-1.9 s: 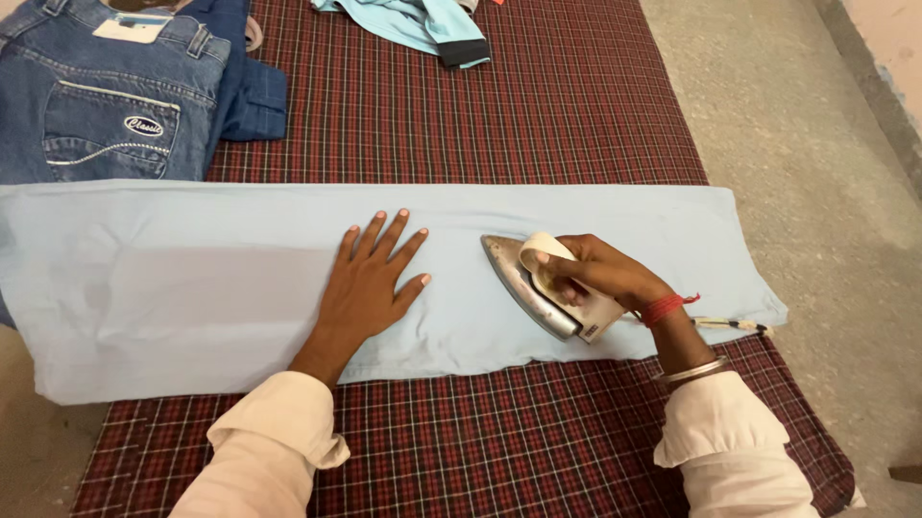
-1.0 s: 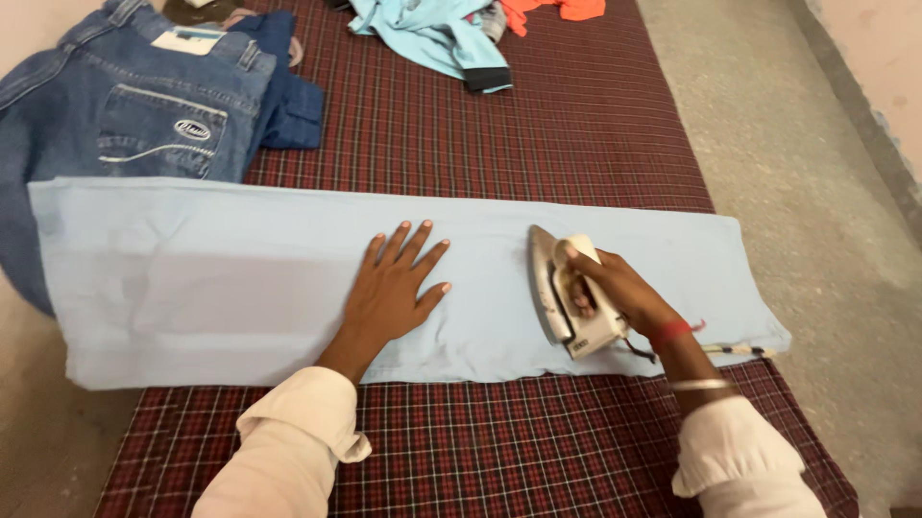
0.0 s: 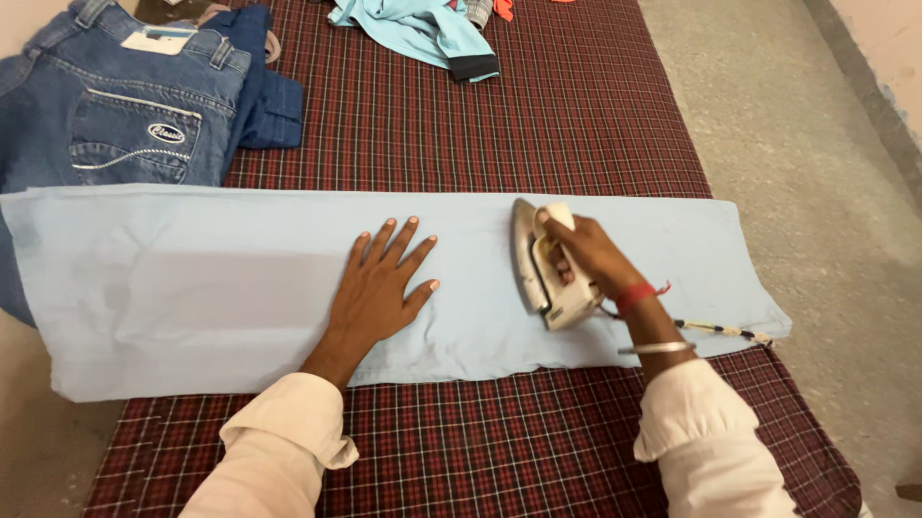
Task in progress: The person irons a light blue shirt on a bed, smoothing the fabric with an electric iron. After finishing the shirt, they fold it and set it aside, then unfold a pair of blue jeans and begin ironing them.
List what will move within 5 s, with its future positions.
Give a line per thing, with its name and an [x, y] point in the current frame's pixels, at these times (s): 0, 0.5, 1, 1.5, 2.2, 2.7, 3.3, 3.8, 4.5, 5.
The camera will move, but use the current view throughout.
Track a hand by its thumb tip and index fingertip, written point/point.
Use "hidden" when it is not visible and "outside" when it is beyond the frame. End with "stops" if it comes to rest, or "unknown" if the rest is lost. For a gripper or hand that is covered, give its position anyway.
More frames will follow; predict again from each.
white and steel electric iron: [552, 266] [535, 273] [525, 251] [517, 278] [510, 262] [502, 286] [504, 255] [513, 299] [508, 238] [519, 281]
left hand: [434, 283]/[431, 238] [436, 282]/[433, 237] [436, 284]/[433, 238] [437, 283]/[434, 237] [435, 284]/[432, 238] [436, 283]/[433, 237] [437, 284]/[434, 238] [437, 284]/[433, 238] [438, 281]/[435, 236] [414, 267]/[405, 222]
right hand: [543, 217]/[544, 242] [522, 225]/[531, 255] [515, 207]/[526, 181] [513, 242]/[515, 216] [508, 241]/[505, 200] [503, 263]/[498, 229] [503, 230]/[499, 195] [506, 277]/[499, 244] [506, 208]/[514, 180] [511, 260]/[527, 240]

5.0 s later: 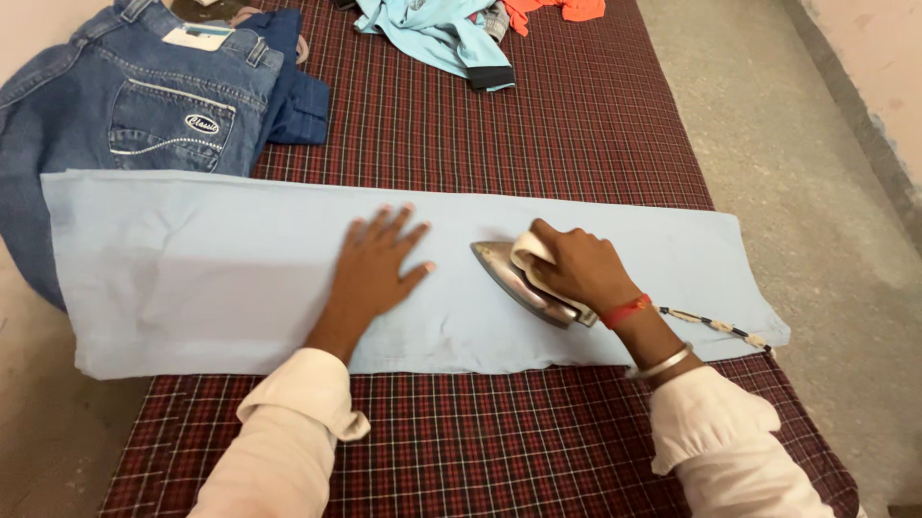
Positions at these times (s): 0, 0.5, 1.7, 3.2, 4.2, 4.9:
white and steel electric iron: [532, 281] [523, 256] [468, 305] [517, 320] [477, 263] [487, 275]
left hand: [430, 267]/[423, 224] [380, 234]/[363, 195] stops
right hand: [524, 260]/[540, 242] [501, 232]/[528, 223] [451, 307]/[474, 288] [504, 321]/[518, 298] [457, 241]/[480, 215] [474, 233]/[479, 222]

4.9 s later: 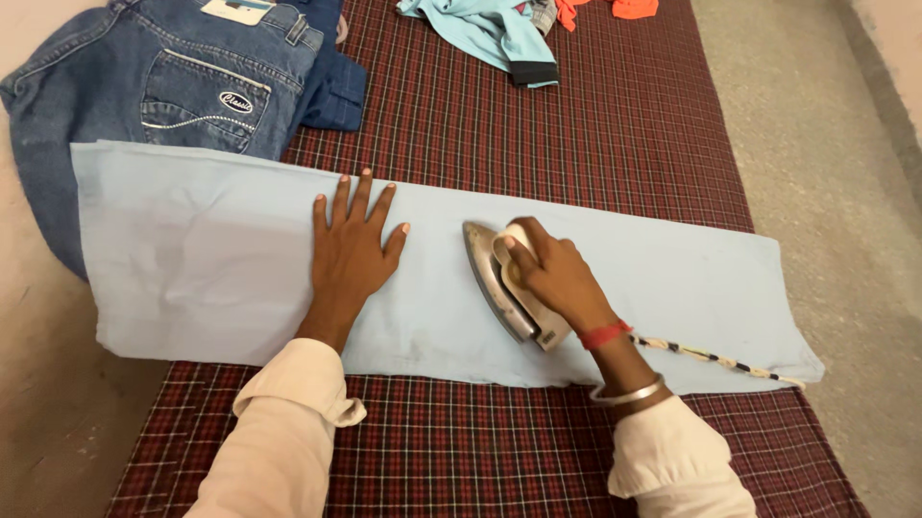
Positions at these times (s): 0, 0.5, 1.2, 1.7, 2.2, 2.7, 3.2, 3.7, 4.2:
white and steel electric iron: [514, 285] [497, 255] [499, 294] [490, 246] [503, 325] [505, 326] [503, 319] [497, 309] [485, 261]
right hand: [506, 240]/[510, 228] [492, 210]/[504, 202] [490, 255]/[499, 248] [480, 199]/[498, 182] [489, 284]/[503, 277] [492, 285]/[511, 285] [491, 281]/[511, 281] [486, 273]/[506, 272] [476, 218]/[493, 211]

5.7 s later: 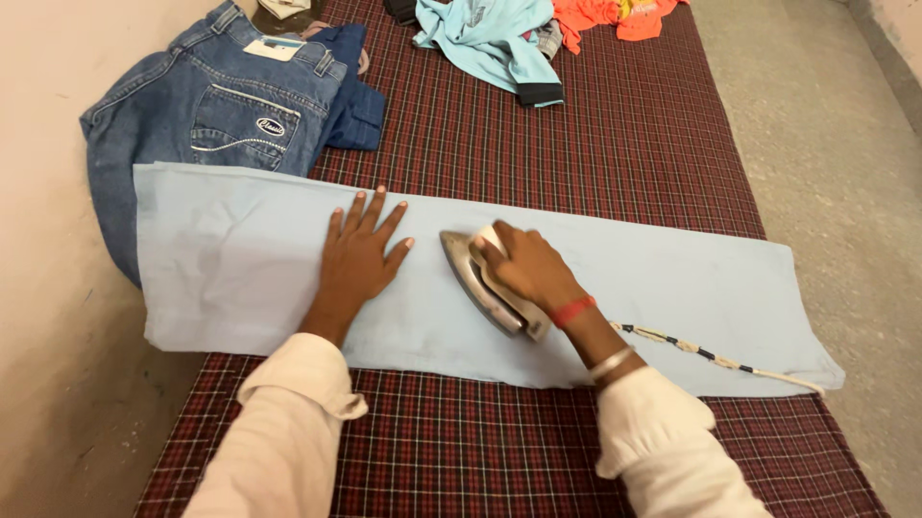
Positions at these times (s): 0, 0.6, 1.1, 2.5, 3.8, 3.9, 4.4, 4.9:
white and steel electric iron: [493, 282] [473, 291] [465, 293] [455, 295] [443, 232] [440, 242] [428, 280] [400, 259]
left hand: [410, 241]/[403, 203] [364, 238]/[355, 200] [364, 236]/[353, 198] [360, 231]/[351, 192] [334, 213]/[329, 187] [325, 202]/[325, 181] [289, 176]/[304, 164] [249, 171]/[282, 160]
right hand: [479, 240]/[496, 242] [459, 252]/[477, 258] [446, 261]/[465, 261] [442, 259]/[463, 257] [427, 184]/[448, 198] [426, 195]/[444, 206] [418, 243]/[439, 255] [375, 215]/[402, 223]

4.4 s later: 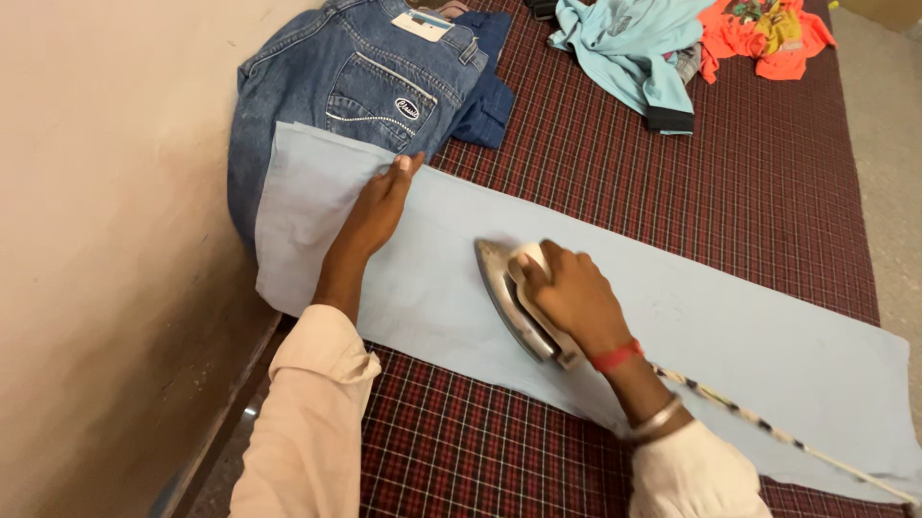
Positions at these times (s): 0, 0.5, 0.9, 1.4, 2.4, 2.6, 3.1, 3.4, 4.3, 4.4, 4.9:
white and steel electric iron: [527, 302] [503, 274] [496, 299] [471, 250] [445, 251] [457, 296] [531, 360] [464, 333] [479, 343] [465, 336] [510, 329]
left hand: [410, 165]/[421, 153] [374, 152]/[401, 145] [343, 144]/[392, 139] [351, 147]/[390, 138] [353, 143]/[396, 139] [361, 146]/[397, 145] [306, 98]/[337, 109] [417, 83]/[455, 86] [412, 361]/[394, 297] [411, 361]/[386, 293] [446, 362]/[437, 308]
right hand: [528, 262]/[543, 278] [492, 224]/[511, 236] [487, 256]/[505, 265] [456, 200]/[479, 211] [427, 204]/[451, 211] [438, 251]/[462, 260] [514, 329]/[523, 327] [446, 298]/[463, 297] [455, 301]/[475, 302] [441, 294]/[463, 299] [511, 267]/[490, 286]

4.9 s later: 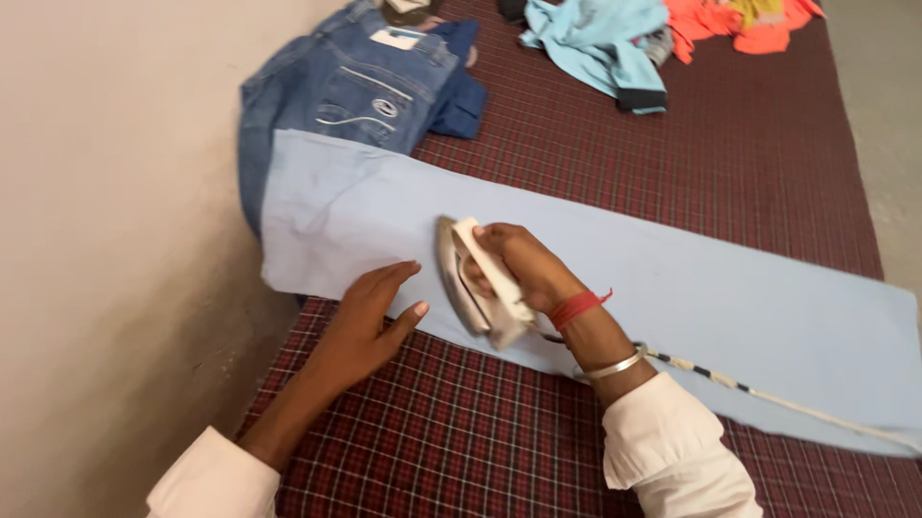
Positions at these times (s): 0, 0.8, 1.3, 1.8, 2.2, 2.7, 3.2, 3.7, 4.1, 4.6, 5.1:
white and steel electric iron: [484, 283] [498, 301] [528, 299] [617, 273] [587, 335] [695, 335] [646, 363] [736, 386] [693, 384] [746, 401] [702, 369]
left hand: [422, 310]/[415, 267] [527, 286]/[524, 224] [553, 284]/[524, 266] [648, 267]/[621, 247] [610, 334]/[583, 309] [728, 343]/[708, 318] [676, 377]/[652, 347] [761, 403]/[747, 374] [723, 402]/[705, 373] [772, 417]/[760, 387] [721, 364]/[715, 340]
right hand: [479, 226]/[464, 247] [691, 314]/[694, 299] [721, 335]/[751, 307] [725, 337]/[754, 307] [739, 339]/[757, 310] [771, 337]/[781, 306] [815, 352]/[828, 326] [812, 352]/[823, 323] [808, 351]/[820, 323] [813, 351]/[812, 324] [815, 356]/[823, 325]

